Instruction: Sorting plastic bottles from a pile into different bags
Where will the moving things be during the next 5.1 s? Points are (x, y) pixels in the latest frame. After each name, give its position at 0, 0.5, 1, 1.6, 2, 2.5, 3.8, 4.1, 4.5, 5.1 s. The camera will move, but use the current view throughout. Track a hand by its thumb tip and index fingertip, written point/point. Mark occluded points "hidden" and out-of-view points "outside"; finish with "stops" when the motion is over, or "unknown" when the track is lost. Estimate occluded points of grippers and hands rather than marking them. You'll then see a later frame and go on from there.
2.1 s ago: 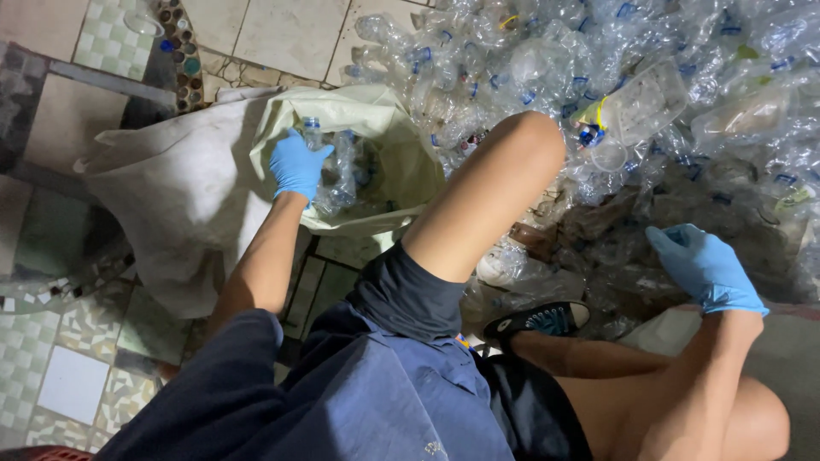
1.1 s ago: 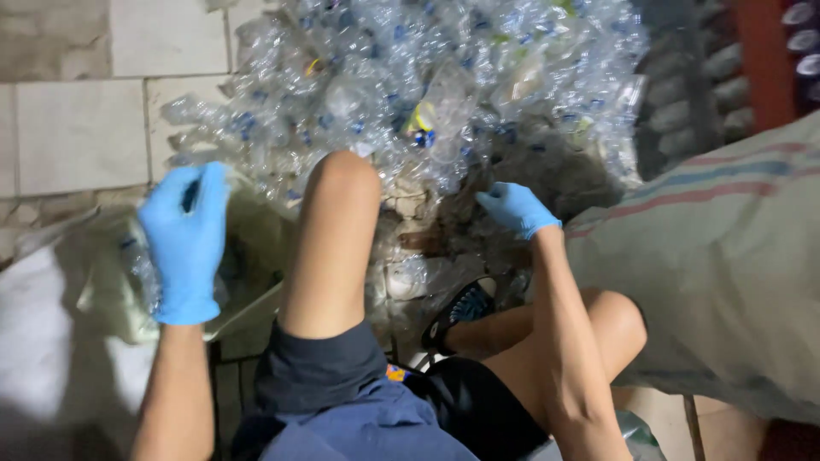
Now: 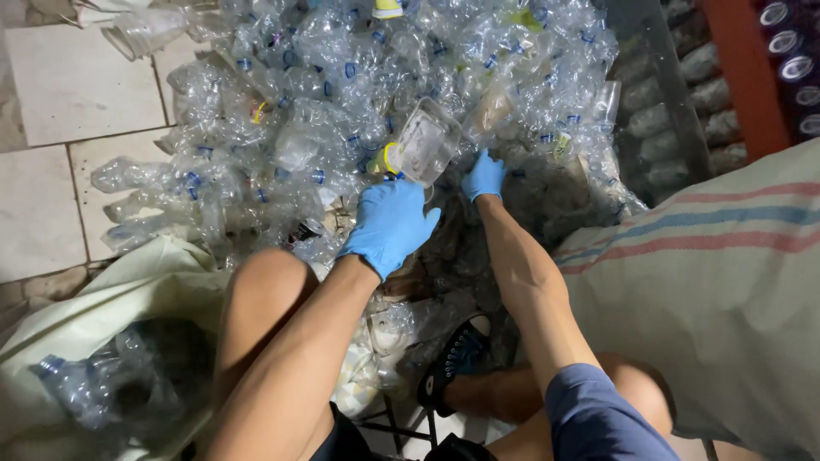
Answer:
twisted clear bottle with blue neck ring: (484, 156) (515, 162) (492, 258) (492, 286) (457, 221) (475, 267) (465, 242) (456, 246) (474, 279) (478, 302)
left hand: (435, 205)/(411, 213) (453, 206)/(431, 189) (549, 240)/(552, 217) (560, 254)/(538, 252) (482, 183)/(476, 184) (538, 225)/(498, 228) (507, 205)/(479, 223) (493, 202)/(454, 220) (539, 256)/(490, 261) (512, 238)/(496, 276)
right hand: (467, 172)/(481, 156) (511, 164)/(520, 160) (547, 209)/(557, 190) (480, 357)/(463, 347) (429, 257)/(437, 265) (495, 314)/(445, 296) (434, 287)/(445, 282) (439, 294)/(446, 284) (470, 291)/(454, 287) (477, 360)/(459, 331)

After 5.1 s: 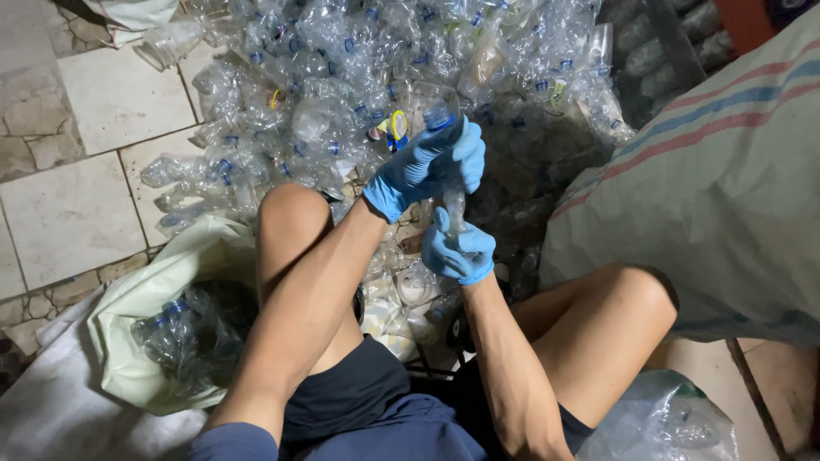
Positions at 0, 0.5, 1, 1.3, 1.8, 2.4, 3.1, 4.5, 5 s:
twisted clear bottle with blue neck ring: (450, 186) (437, 182) (402, 190) (421, 181) (439, 217) (434, 204) (413, 196) (411, 211) (433, 188)
left hand: (462, 115)/(458, 155) (442, 134)/(440, 155) (401, 146)/(398, 152) (455, 125)/(422, 147) (473, 169)/(431, 179) (463, 174)/(441, 185) (426, 137)/(418, 159) (417, 155)/(413, 166) (450, 140)/(442, 154)
right hand: (460, 245)/(442, 223) (418, 233)/(420, 234) (411, 220)/(415, 206) (406, 201)/(403, 206) (418, 282)/(424, 263) (411, 229)/(413, 244) (415, 200)/(416, 216) (420, 212)/(420, 225) (428, 225)/(457, 240)

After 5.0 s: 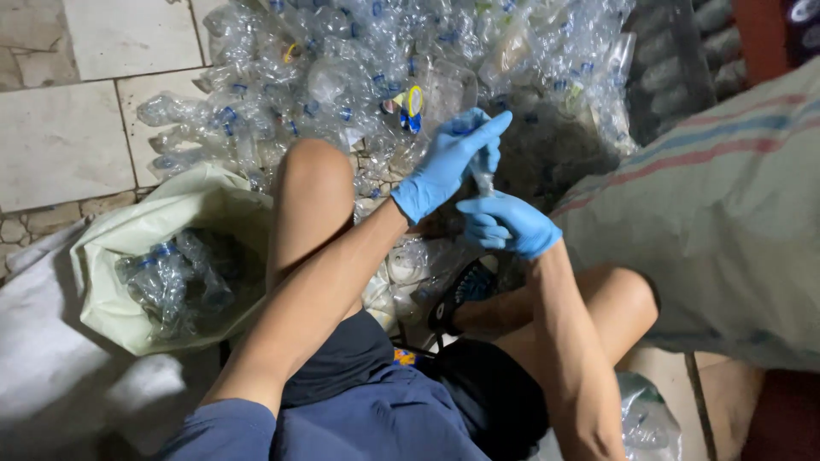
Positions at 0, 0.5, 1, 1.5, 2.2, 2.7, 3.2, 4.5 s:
twisted clear bottle with blue neck ring: (482, 166) (361, 172) (146, 260) (170, 292) (177, 267) (179, 263) hidden hidden
left hand: (504, 120)/(492, 134) (336, 66)/(373, 110) (165, 206)/(184, 225) (216, 257)/(195, 257) (195, 235)/(176, 231) (191, 229)/(153, 213) (230, 164)/(220, 196) (476, 105)/(450, 111)
right hand: (464, 205)/(492, 224) (495, 160)/(475, 175) (519, 168)/(534, 185) (494, 184)/(512, 188) (486, 202)/(505, 210) (487, 204)/(506, 207) (473, 190)/(483, 197) (517, 3)/outside

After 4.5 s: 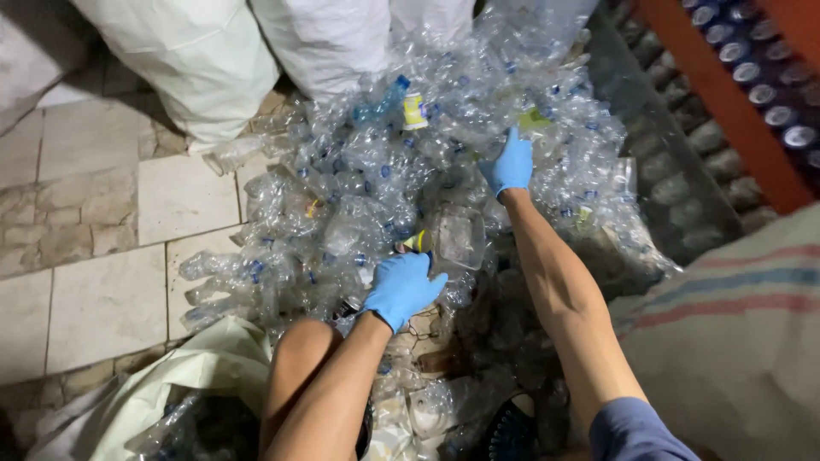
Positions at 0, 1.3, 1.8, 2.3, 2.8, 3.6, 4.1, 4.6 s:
clear plastic bottle with blue top: (507, 151) (477, 215) (483, 280) (455, 279) (458, 314) (455, 302) (450, 310) (459, 319)
left hand: (443, 276)/(419, 279) (426, 259)/(414, 202) (513, 282)/(480, 270) (500, 246)/(462, 239) (496, 288)/(496, 289) (478, 261)/(459, 260) (483, 268)/(436, 265) (471, 278)/(461, 290)
right hand: (481, 161)/(503, 133) (471, 188)/(472, 200) (529, 287)/(534, 289) (473, 313)/(482, 292) (450, 374)/(458, 364) (456, 357)/(477, 326) (484, 322)/(476, 300) (449, 355)/(467, 338)

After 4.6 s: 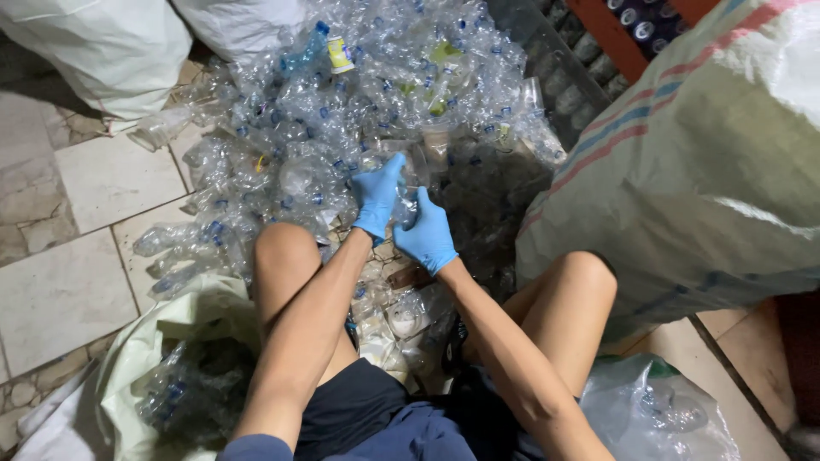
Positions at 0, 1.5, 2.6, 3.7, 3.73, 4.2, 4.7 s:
clear plastic bottle with blue top: (400, 195) (403, 206) (405, 216) (412, 215) (414, 215) (431, 210) (422, 209)
left hand: (402, 160)/(398, 175) (408, 172)/(402, 185) (408, 187)/(418, 182) (400, 158)/(414, 183) (399, 158)/(413, 182) (388, 159)/(391, 172) (407, 154)/(427, 176)
right hand: (397, 222)/(408, 204) (396, 234)/(404, 217) (414, 241)/(405, 220) (432, 258)/(413, 237) (424, 260)/(411, 236) (432, 231)/(479, 201) (416, 228)/(427, 223)

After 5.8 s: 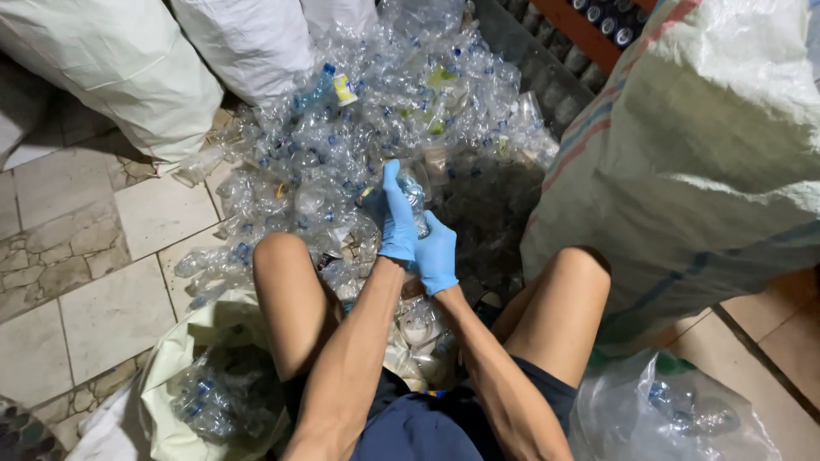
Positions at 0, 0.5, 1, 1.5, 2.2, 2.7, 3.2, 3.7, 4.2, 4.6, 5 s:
clear plastic bottle with blue top: (410, 205) (420, 234) (435, 318) (400, 278) (187, 319) (124, 383) (211, 375) (216, 385) hidden hidden hidden
left hand: (399, 160)/(395, 176) (423, 191)/(427, 228) (444, 281)/(430, 296) (405, 281)/(412, 277) (154, 299)/(165, 290) (99, 349)/(138, 355) (173, 357)/(186, 354) (173, 358)/(184, 370) (266, 187)/(276, 204) (392, 204)/(378, 215) (402, 195)/(385, 206)
right hand: (404, 229)/(415, 219) (407, 275)/(406, 266) (415, 363)/(427, 361) (383, 323)/(363, 282) (229, 349)/(240, 329) (434, 199)/(432, 201) (444, 208)/(444, 217) (429, 228)/(428, 237) (433, 234)/(434, 243) (449, 231)/(449, 237) (454, 191)/(458, 200)

